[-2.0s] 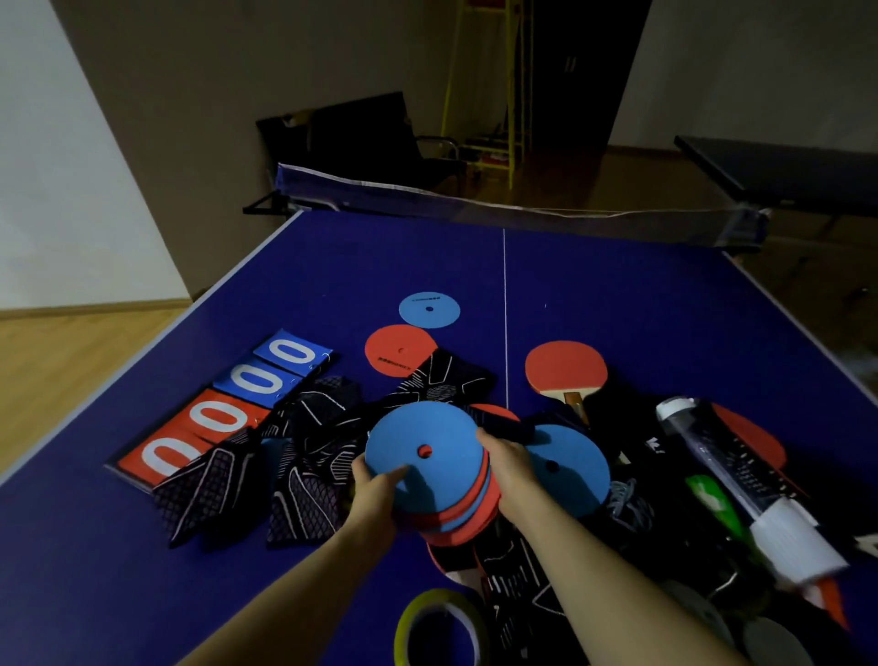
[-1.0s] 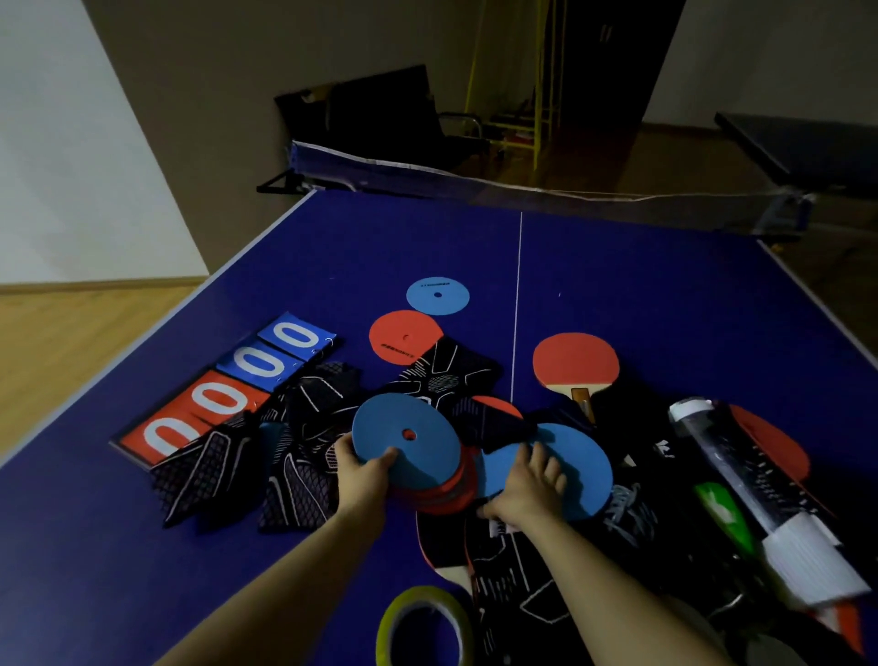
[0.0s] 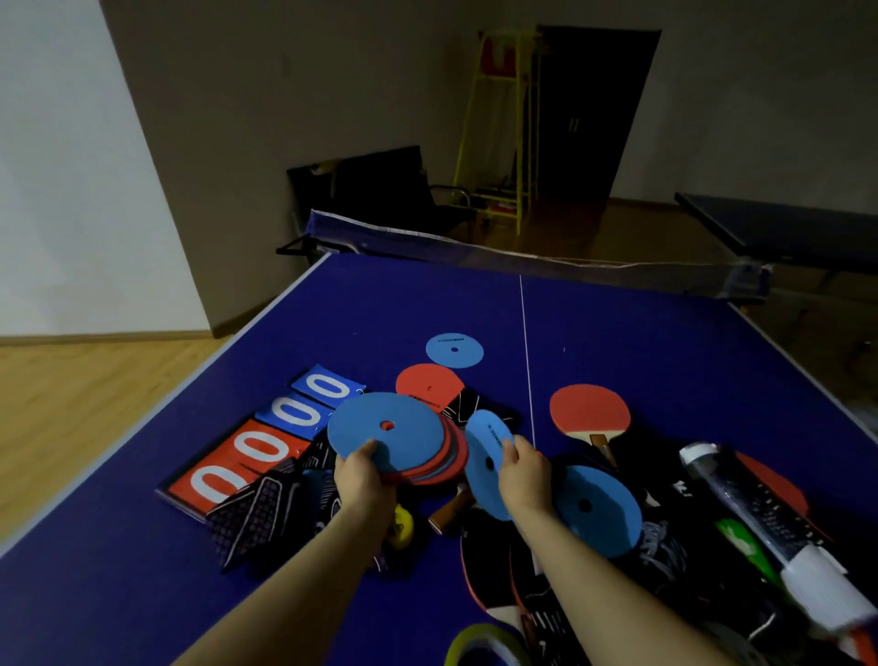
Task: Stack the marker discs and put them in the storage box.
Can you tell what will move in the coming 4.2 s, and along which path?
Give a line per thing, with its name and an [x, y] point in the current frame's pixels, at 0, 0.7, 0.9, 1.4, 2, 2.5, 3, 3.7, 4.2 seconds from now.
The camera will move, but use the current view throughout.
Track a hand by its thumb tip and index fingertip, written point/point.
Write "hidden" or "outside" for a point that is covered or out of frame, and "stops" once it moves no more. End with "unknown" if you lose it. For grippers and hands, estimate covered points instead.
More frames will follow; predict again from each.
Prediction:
stack of red and blue marker discs: [395, 435] [403, 462] [403, 461] [415, 473] [466, 473] [467, 494] [473, 493] [388, 457] [343, 430]
blue marker disc: [487, 463] [416, 462] [410, 460] [423, 471] [474, 473] [475, 493] [480, 494] hidden hidden
blue marker disc: [594, 509] [594, 509] [594, 509] [594, 509] [594, 509] [616, 510] [555, 452] hidden hidden
red marker disc: [526, 454] [526, 454] [517, 467] [517, 463] [564, 484] [567, 499] [531, 439] [412, 456] [357, 431]
left hand: [380, 440]/[366, 437] [400, 458]/[387, 456] [394, 456]/[378, 452] [404, 466]/[387, 462] [454, 464]/[438, 456] [457, 485]/[439, 475] [460, 484]/[447, 478] [402, 471]/[392, 459] [332, 431]/[323, 420]
right hand: [509, 439]/[499, 452] [466, 473]/[455, 462] [515, 499]/[496, 479] [519, 492]/[504, 478] [589, 553]/[575, 524] [603, 544]/[583, 495] [583, 489]/[576, 474] [426, 489]/[417, 475] [404, 422]/[397, 417]

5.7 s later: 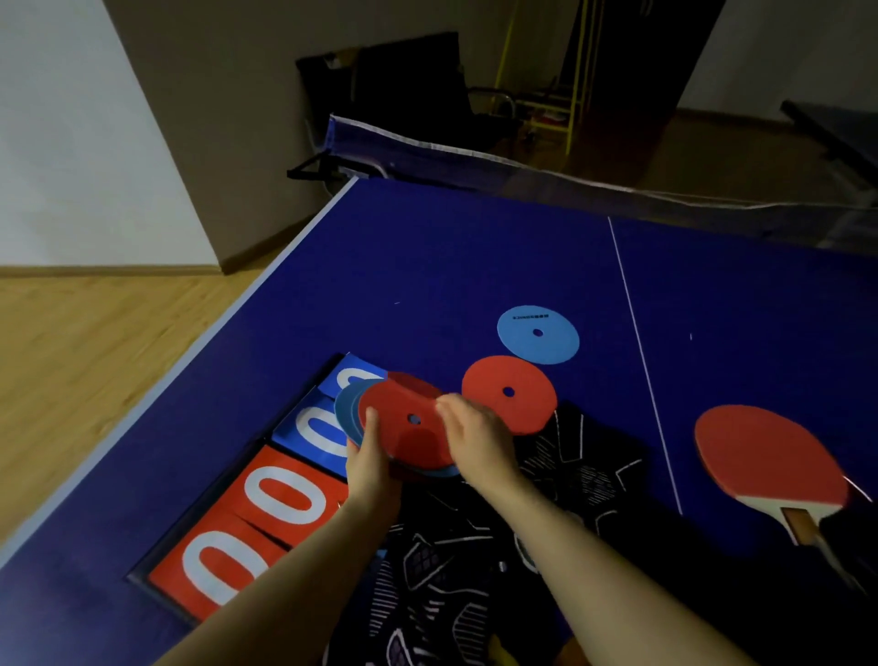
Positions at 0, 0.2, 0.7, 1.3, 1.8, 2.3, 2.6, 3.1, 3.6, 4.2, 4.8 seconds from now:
stack of red and blue marker discs: [392, 423] [391, 423] [406, 418] [404, 413] [436, 374] [445, 345] [446, 349] [451, 382] [467, 552] outside outside
red marker disc: [509, 393] [509, 393] [509, 389] [429, 413] [454, 374] [462, 344] [461, 348] [471, 386] hidden hidden hidden
blue marker disc: [538, 334] [538, 334] [538, 334] [538, 334] [538, 334] [538, 332] [539, 331] [487, 367] [511, 544] outside outside
left hand: [384, 404]/[385, 410] [399, 422]/[384, 420] [394, 423]/[372, 409] [396, 390]/[385, 409] [427, 373]/[409, 364] [435, 342]/[422, 336] [433, 347]/[420, 339] [449, 376]/[432, 367] [481, 538]/[466, 525] outside/[744, 662] outside
right hand: [436, 406]/[434, 413] [444, 417]/[441, 410] [491, 415]/[495, 407] [430, 413]/[425, 416] [509, 372]/[502, 366] [520, 351]/[534, 333] [530, 339]/[534, 346] [515, 366]/[507, 382] [517, 583]/[516, 589] outside outside

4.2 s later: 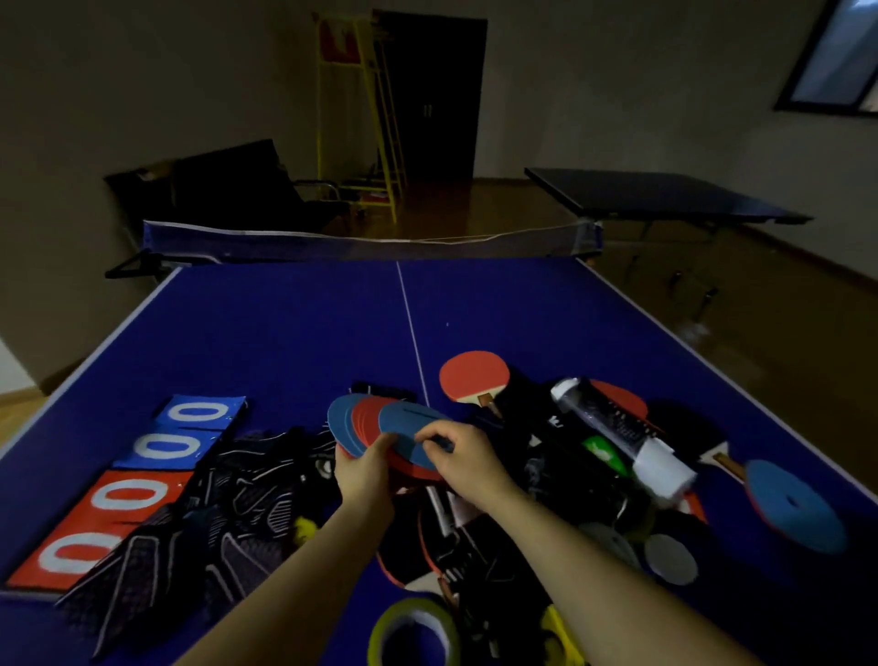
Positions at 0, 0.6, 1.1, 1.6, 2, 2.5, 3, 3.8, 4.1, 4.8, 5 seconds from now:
stack of red and blue marker discs: [387, 433] [559, 394] [577, 408] [541, 399] [562, 395] [560, 381] [561, 386] [566, 389] [573, 389] [598, 416] [650, 419]
blue marker disc: [416, 430] [586, 393] [603, 408] hidden hidden hidden hidden hidden hidden hidden hidden
red marker disc: [620, 400] [620, 400] [621, 391] [548, 406] [540, 398] [535, 384] [536, 390] [541, 394] [549, 391] hidden hidden
red marker disc: hidden hidden hidden [646, 385] [646, 385] [631, 383] [628, 389] [637, 383] [609, 352] [627, 415] [680, 419]
left hand: [399, 433]/[376, 426] [557, 390]/[523, 387] [573, 401]/[549, 396] [553, 381]/[543, 395] [550, 386]/[533, 387] [545, 370]/[532, 372] [541, 373]/[532, 373] [549, 379]/[537, 377] [560, 380]/[551, 377] [606, 415]/[579, 405] [651, 414]/[617, 399]
right hand: [427, 443]/[413, 439] [631, 401]/[621, 383] [634, 391]/[622, 393] [581, 410]/[564, 401] [615, 390]/[594, 378] [616, 397]/[608, 393] [623, 408]/[604, 403] [634, 388]/[619, 385] [627, 365]/[613, 356] [635, 427]/[616, 413] [715, 439]/[700, 424]

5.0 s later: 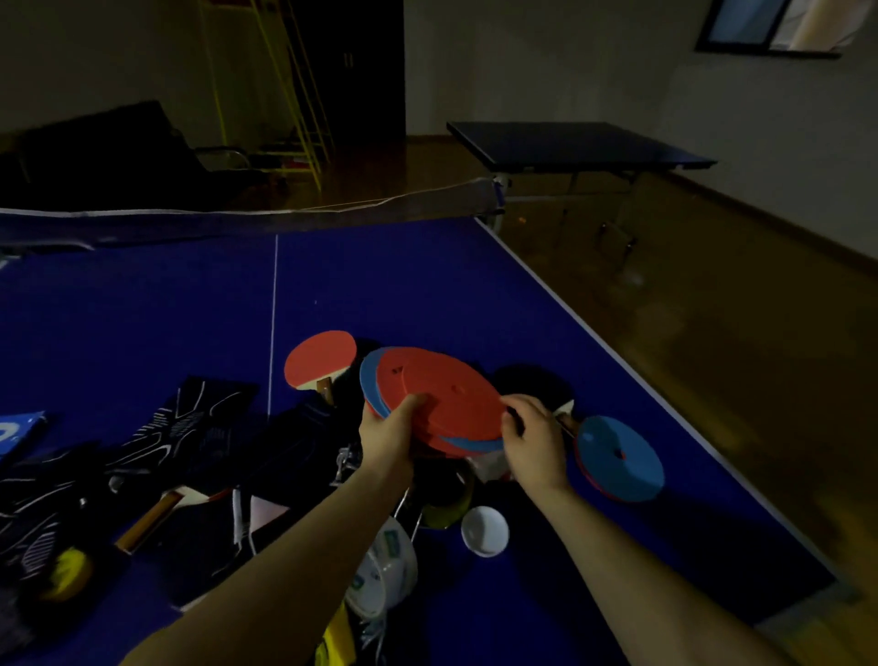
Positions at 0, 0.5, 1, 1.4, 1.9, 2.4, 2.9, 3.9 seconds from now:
stack of red and blue marker discs: [431, 400] [507, 417] [507, 424] [486, 404] [327, 413] [113, 480] [3, 545] outside
red marker disc: [450, 398] [530, 414] [530, 420] [508, 399] hidden hidden hidden hidden
blue marker disc with red disc beneath: [619, 457] [612, 456] [613, 451] [487, 361] [359, 388] [182, 434] [54, 510] outside
left hand: [426, 395]/[401, 381] [504, 413]/[481, 401] [501, 421]/[475, 410] [481, 396]/[454, 388] [315, 408]/[298, 406] [59, 499]/[17, 484] outside outside
right hand: [505, 411]/[497, 396] [575, 467]/[598, 439] [599, 441]/[598, 431] [538, 375]/[524, 351] [386, 385]/[378, 360] [197, 437]/[220, 424] [96, 471]/[101, 471] outside

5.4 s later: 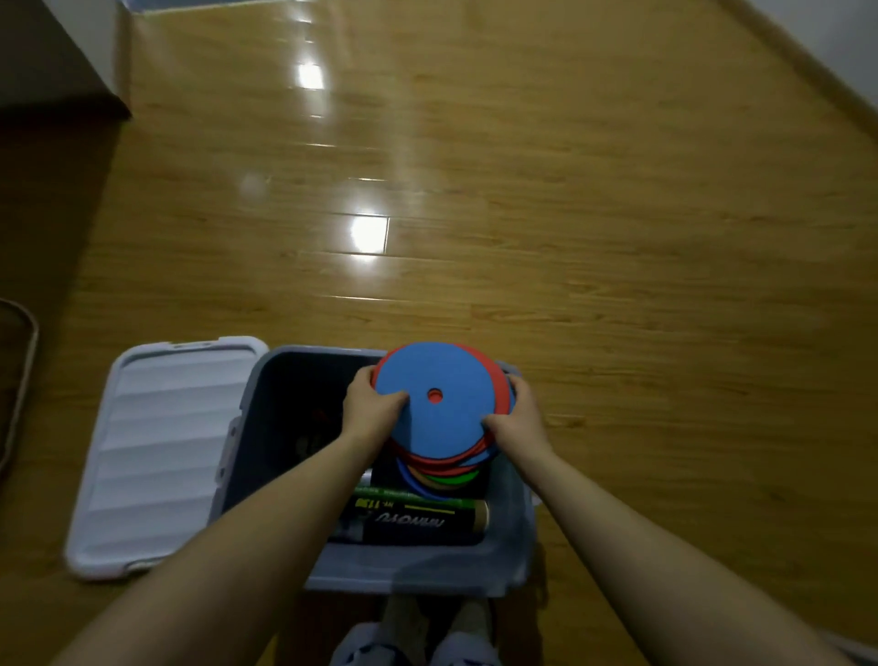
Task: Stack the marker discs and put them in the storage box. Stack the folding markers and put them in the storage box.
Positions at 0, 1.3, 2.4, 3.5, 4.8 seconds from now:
stack of red and blue marker discs: [439, 404] [474, 451] hidden hidden hidden
left hand: [407, 392]/[385, 369] [479, 388]/[486, 388] unknown
right hand: [484, 421]/[494, 378] [532, 403]/[513, 391] unknown

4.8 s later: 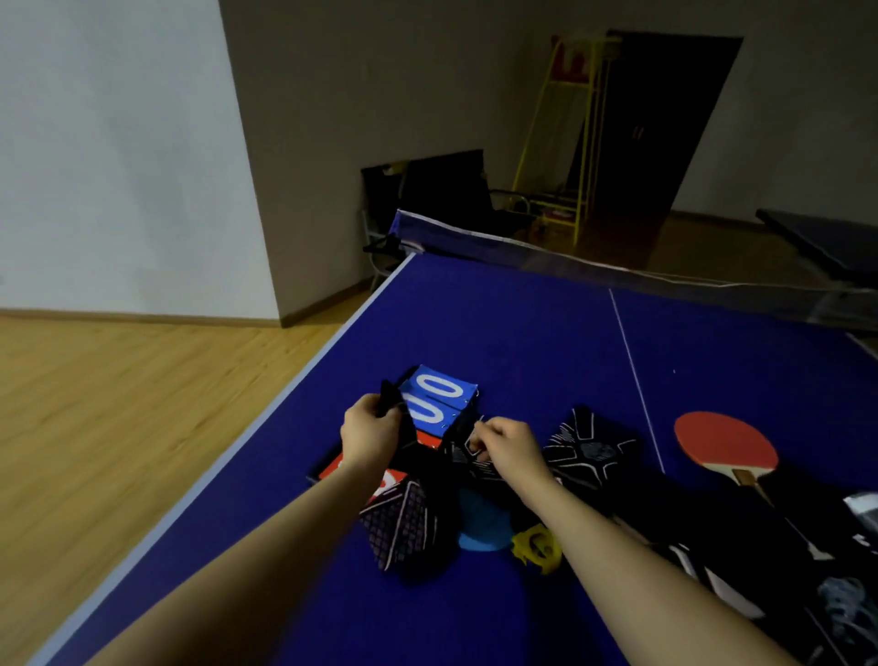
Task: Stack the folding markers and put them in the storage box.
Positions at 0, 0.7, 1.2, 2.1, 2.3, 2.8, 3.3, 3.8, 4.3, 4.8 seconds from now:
black patterned knee sleeve: [398, 433] [358, 474] [367, 480] [430, 388] [438, 364] [468, 432] [415, 461] [414, 468] [416, 470] [413, 455]
black patterned knee sleeve: [402, 522] [409, 494] [404, 505] [490, 449] [504, 417] [494, 448] [428, 488] [415, 508] [415, 511] [416, 501]
black patterned knee sleeve: [473, 460] [473, 460] [473, 460] [473, 460] [473, 460] [473, 460] [473, 460] [480, 440] [475, 438] [461, 414]
left hand: [394, 405]/[395, 399] [384, 495]/[362, 467] [374, 508]/[377, 480] [422, 363]/[430, 353] [446, 341]/[455, 334] [508, 379]/[498, 370] [395, 412]/[398, 399] [401, 428]/[405, 422] [406, 424]/[410, 419] [416, 397]/[425, 393]
right hand: [478, 424]/[472, 442] [417, 524]/[431, 469] [413, 539]/[413, 488] [508, 371]/[513, 361] [531, 347]/[538, 337] [521, 379]/[515, 370] [506, 416]/[494, 409] [469, 486]/[476, 446] [488, 429]/[485, 433] [477, 388]/[490, 367]

